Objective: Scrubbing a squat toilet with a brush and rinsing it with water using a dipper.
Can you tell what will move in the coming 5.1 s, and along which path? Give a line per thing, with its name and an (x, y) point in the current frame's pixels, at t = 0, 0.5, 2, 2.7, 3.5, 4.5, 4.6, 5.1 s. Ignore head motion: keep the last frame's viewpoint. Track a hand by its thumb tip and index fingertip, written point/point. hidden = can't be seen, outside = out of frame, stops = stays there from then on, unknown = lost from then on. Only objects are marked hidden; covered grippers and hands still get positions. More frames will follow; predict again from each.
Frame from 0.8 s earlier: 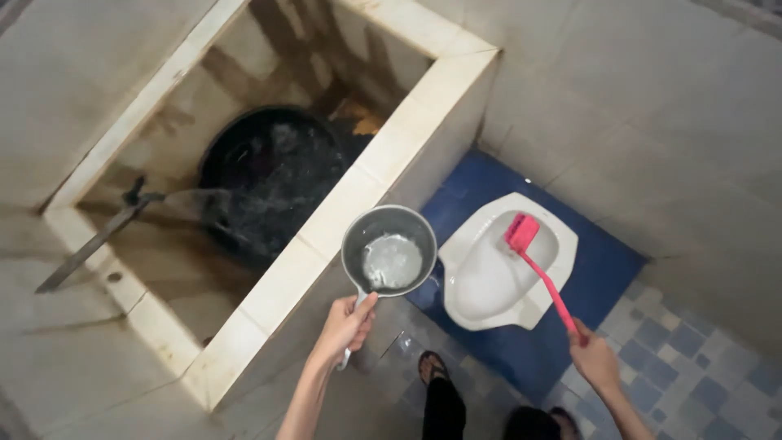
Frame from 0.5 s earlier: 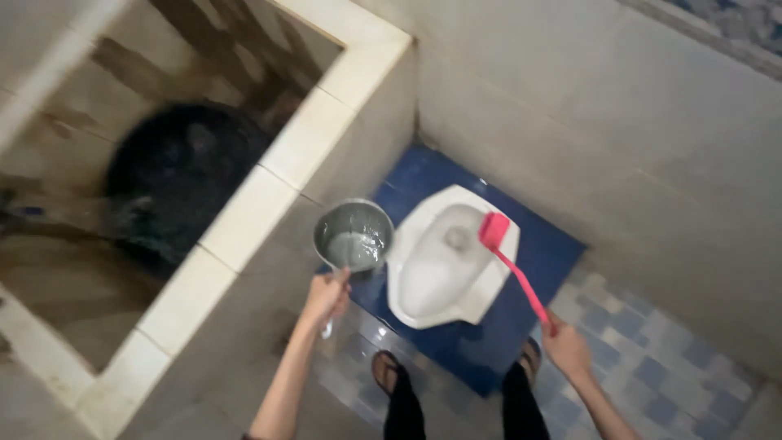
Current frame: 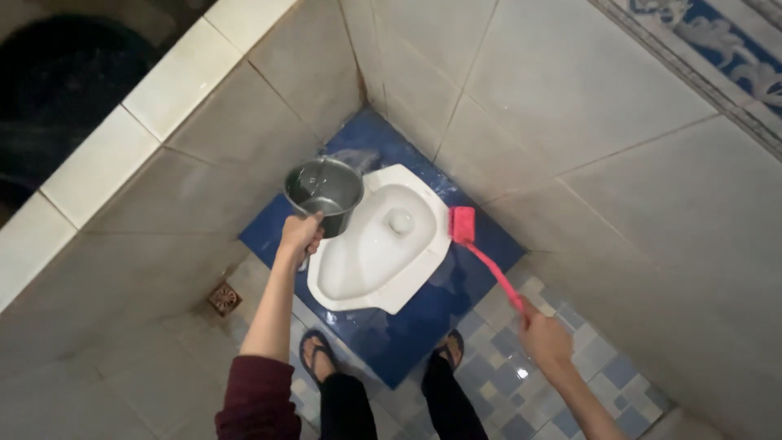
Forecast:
gray plastic water dipper: (324, 197) (343, 202) (309, 305) (286, 317) (275, 346) (223, 396) (221, 400) (212, 405)
pink long-handled scrub brush: (479, 252) (505, 260) (462, 196) (430, 162) (399, 144) (315, 215) (291, 247) (283, 281)
left hand: (320, 213)/(319, 231) (340, 222)/(337, 246) (337, 341)/(348, 359) (325, 352)/(333, 368) (318, 375)/(327, 388) (264, 423)/(274, 437) (261, 428)/outside (249, 439)/outside
right hand: (519, 315)/(519, 295) (542, 317)/(542, 300) (512, 233)/(515, 230) (485, 197)/(486, 190) (446, 176)/(449, 170) (362, 241)/(358, 228) (347, 267)/(338, 252) (333, 299)/(322, 283)

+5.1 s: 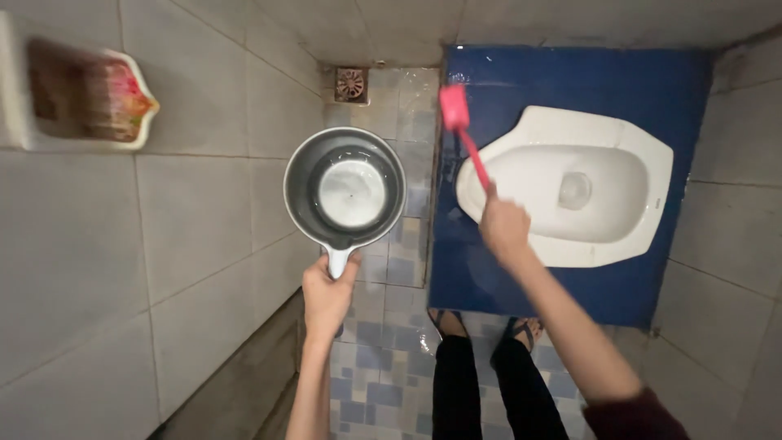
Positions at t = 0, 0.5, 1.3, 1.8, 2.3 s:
gray plastic water dipper: (345, 189) (343, 171) (356, 157) stops
pink long-handled scrub brush: (466, 137) (462, 111) (460, 150) (463, 155) (479, 127)
left hand: (355, 254)/(352, 270) (352, 236)/(350, 244) (363, 222)/(362, 234) stops
right hand: (492, 203)/(495, 177) (485, 178)/(490, 157) (491, 220)/(494, 193) (487, 231)/(494, 206) (520, 199)/(522, 175)

